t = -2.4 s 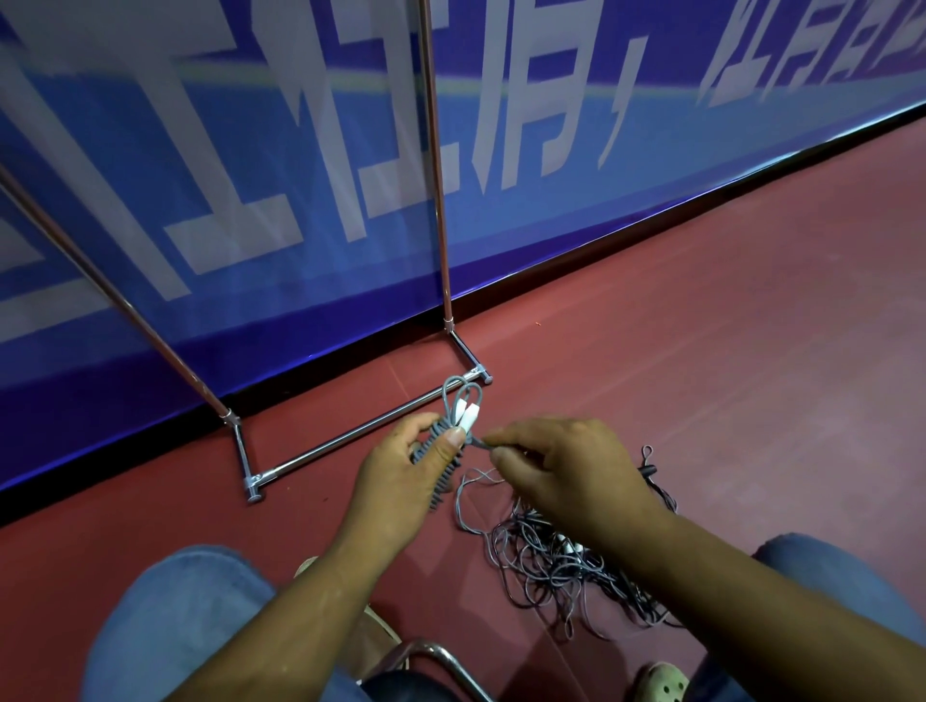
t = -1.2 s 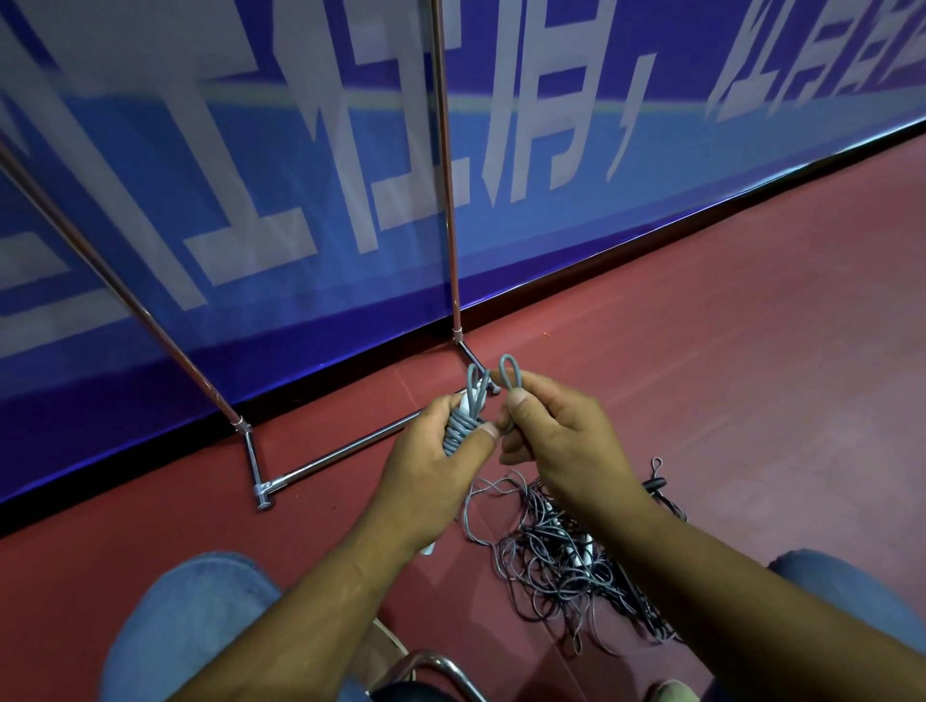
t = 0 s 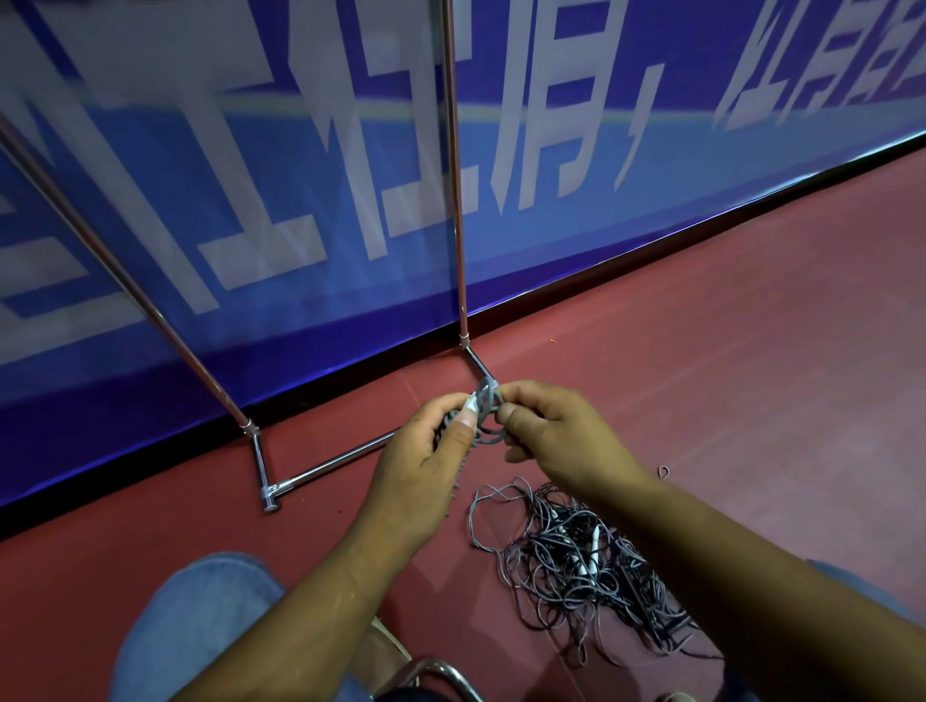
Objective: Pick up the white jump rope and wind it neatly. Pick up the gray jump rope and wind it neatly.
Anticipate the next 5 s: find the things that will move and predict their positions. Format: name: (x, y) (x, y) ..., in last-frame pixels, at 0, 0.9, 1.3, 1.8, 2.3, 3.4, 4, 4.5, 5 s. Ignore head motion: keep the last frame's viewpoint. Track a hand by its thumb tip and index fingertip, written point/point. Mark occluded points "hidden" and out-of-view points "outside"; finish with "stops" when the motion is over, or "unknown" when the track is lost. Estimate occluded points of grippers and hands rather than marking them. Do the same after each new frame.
white-handled jump rope: (466, 423) (435, 411) (397, 415) (347, 403) (300, 329) (162, 138) (74, 50) (89, 84) (84, 81)
left hand: (470, 409)/(482, 396) (445, 396)/(450, 389) (390, 390)/(405, 365) (320, 334)/(342, 311) (256, 251)/(271, 240) (66, 23)/outside outside outside (63, 115)/(31, 102)
right hand: (501, 408)/(477, 406) (466, 326)/(465, 348) (430, 263)/(418, 290) (333, 201)/(334, 218) (285, 295)/(252, 318) (121, 148)/(127, 77) (35, 64)/outside (78, 113)/(82, 20) (224, 193)/(232, 142)

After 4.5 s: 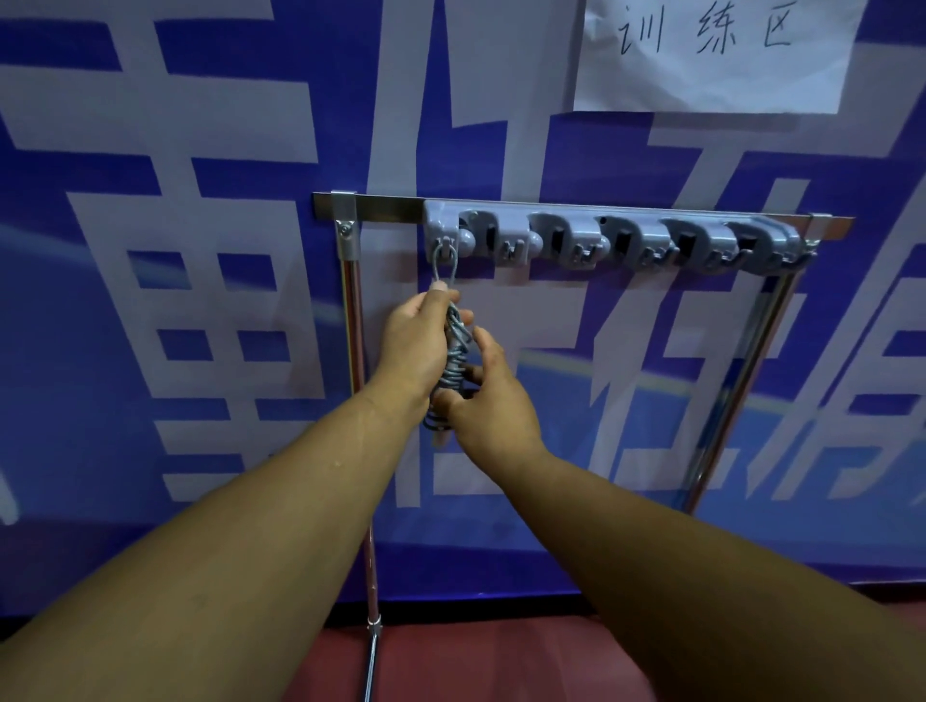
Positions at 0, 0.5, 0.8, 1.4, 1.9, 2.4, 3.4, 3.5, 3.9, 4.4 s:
left hand: (439, 284)/(460, 296) (434, 398)/(410, 372) (553, 531)/(534, 497) (779, 689)/(760, 643) outside outside outside outside outside outside
right hand: (441, 390)/(478, 319) (541, 503)/(559, 442) (687, 629)/(691, 559) outside outside outside outside outside outside outside

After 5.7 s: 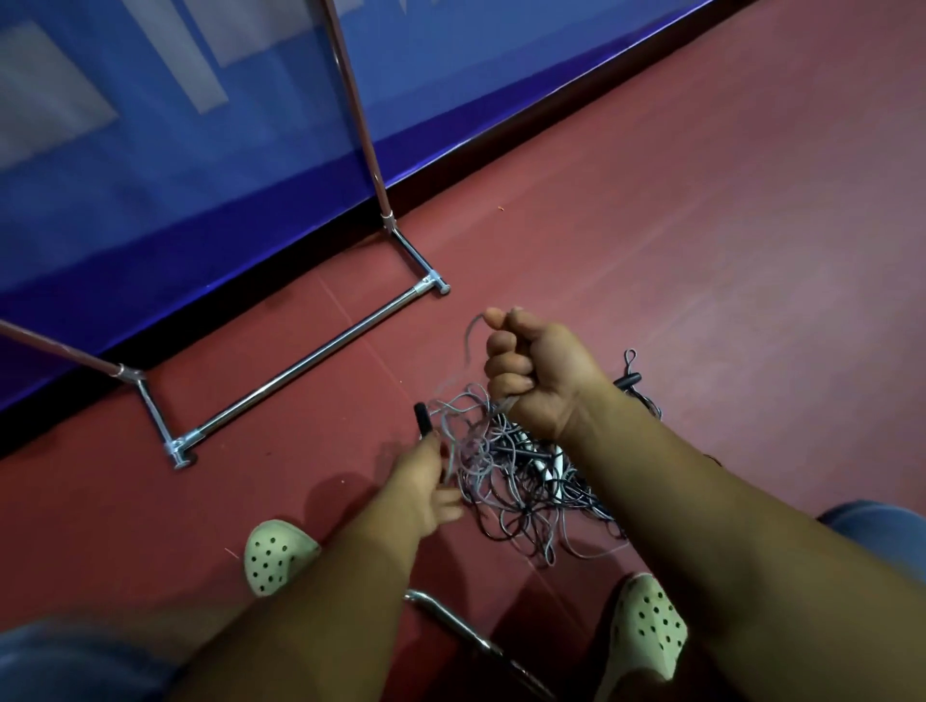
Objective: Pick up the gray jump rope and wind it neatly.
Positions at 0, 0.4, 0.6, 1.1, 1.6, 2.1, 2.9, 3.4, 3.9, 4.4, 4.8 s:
gray jump rope with black handles: (449, 427) (422, 442) (418, 442) (372, 465) (392, 450) (410, 496) (414, 442) (387, 464) (365, 457) (414, 477) (388, 487)
left hand: (446, 429)/(461, 450) (422, 400)/(428, 405) (436, 406)/(433, 428) (377, 448)/(369, 469) (413, 427)/(427, 445) (435, 471)/(419, 483) (415, 430)/(424, 432) (396, 422)/(386, 432) (367, 420)/(372, 438) (413, 450)/(429, 455) (385, 444)/(394, 454)
right hand: (503, 318)/(493, 318) (466, 492)/(452, 499) (487, 434)/(454, 459) (580, 328)/(572, 328) (414, 530)/(392, 521) (515, 414)/(505, 385) (433, 525)/(422, 539) (583, 394)/(587, 394) (544, 405)/(545, 403) (446, 537)/(417, 525) (452, 605)/(436, 607)

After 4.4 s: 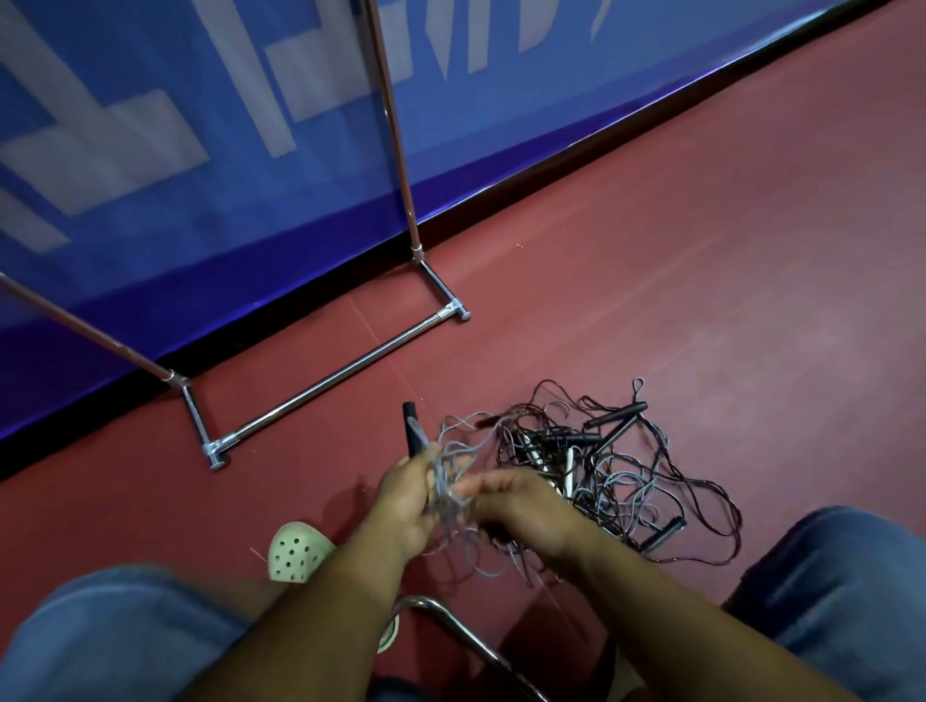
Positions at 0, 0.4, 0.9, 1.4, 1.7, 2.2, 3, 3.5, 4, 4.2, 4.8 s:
gray jump rope with black handles: (441, 470) (420, 475) (449, 487) (477, 524) (431, 498) (381, 431) (410, 471) (420, 475) (426, 476) (436, 477) (364, 440)
left hand: (440, 449)/(453, 455) (419, 437)/(425, 448) (461, 460)/(446, 476) (488, 551)/(496, 544) (399, 474)/(420, 482) (395, 432)/(421, 431) (402, 464)/(376, 432) (430, 479)/(413, 470) (451, 491)/(442, 506) (455, 495)/(450, 510) (375, 453)/(372, 472)
right hand: (470, 519)/(446, 507) (473, 580)/(459, 580) (502, 425)/(482, 476) (481, 472)/(470, 483) (484, 441)/(488, 415) (421, 463)/(414, 435) (468, 454)/(443, 452) (458, 425)/(446, 419) (463, 403)/(453, 422) (470, 405)/(462, 431) (494, 390)/(498, 414)

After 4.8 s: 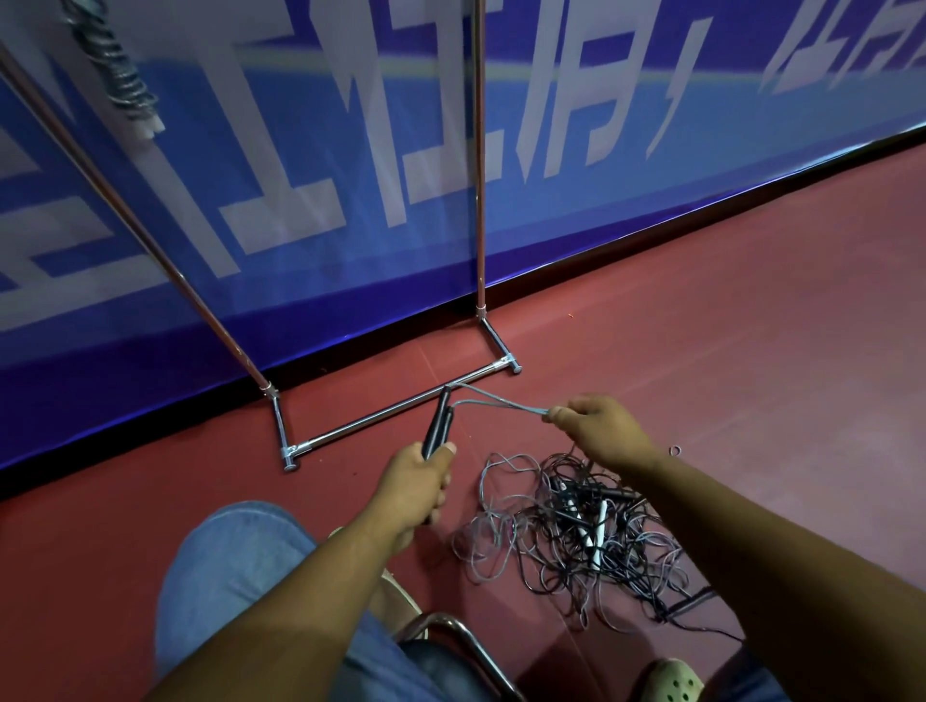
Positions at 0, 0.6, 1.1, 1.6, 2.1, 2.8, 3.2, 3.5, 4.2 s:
gray jump rope with black handles: (446, 431) (453, 429) (432, 424) (435, 432) (463, 443) (487, 463) (516, 477) (525, 505) (482, 509)
left hand: (452, 443)/(448, 457) (484, 420)/(476, 447) (447, 418)/(452, 432) (448, 418)/(453, 429) (486, 443)/(480, 456) (510, 476)/(508, 470) (526, 513)/(521, 482) (519, 556)/(501, 530) (494, 541)/(485, 509)
right hand: (548, 406)/(550, 426) (481, 440)/(483, 465) (462, 477)/(467, 459) (477, 508)/(466, 526) (487, 504)/(502, 510) (521, 493)/(520, 499) (531, 500)/(519, 489) (533, 483)/(539, 495) (476, 485)/(494, 499)

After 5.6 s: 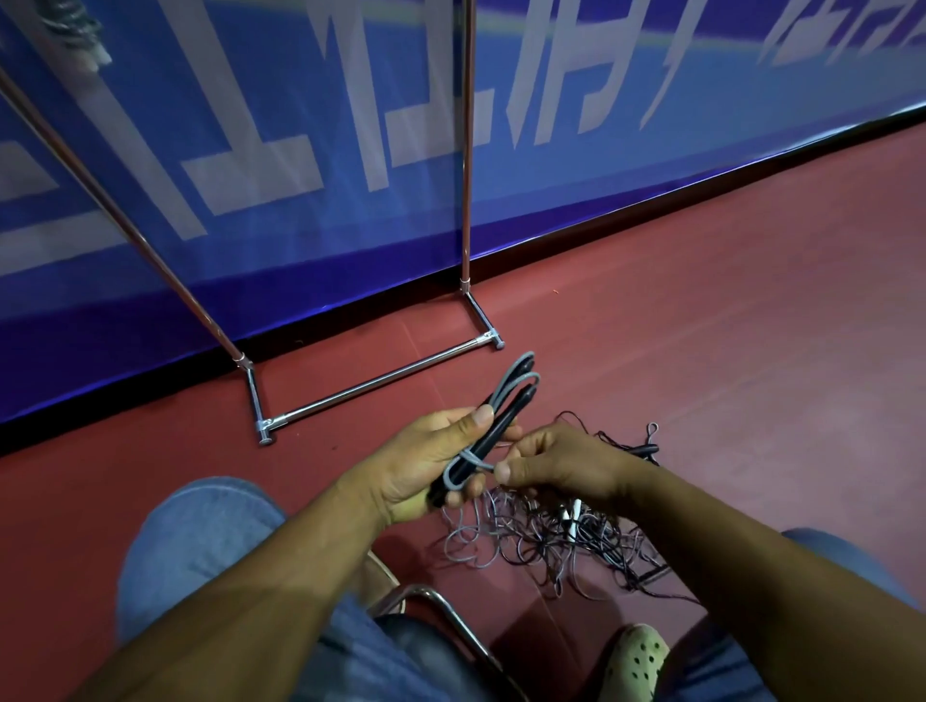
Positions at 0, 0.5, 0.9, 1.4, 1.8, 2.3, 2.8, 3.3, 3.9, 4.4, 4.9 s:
gray jump rope with black handles: (485, 434) (521, 470) (504, 481) (479, 481) (461, 441) (454, 432) (457, 418) (466, 411) (448, 405) (477, 494) (446, 466)
left hand: (493, 412)/(515, 433) (533, 499)/(502, 473) (517, 520)/(484, 494) (505, 509)/(485, 492) (484, 487)/(475, 454) (459, 396)/(472, 414) (456, 378)/(464, 402) (450, 371)/(448, 416) (440, 369)/(450, 389) (467, 427)/(450, 459) (441, 400)/(431, 440)
right hand: (492, 480)/(517, 493) (528, 475)/(525, 478) (496, 453)/(503, 451) (478, 461)/(464, 464) (485, 457)/(474, 464) (469, 452)/(477, 457) (464, 439)/(450, 403) (473, 433)/(459, 403) (468, 440)/(469, 460) (471, 459)/(491, 456) (457, 440)/(482, 449)

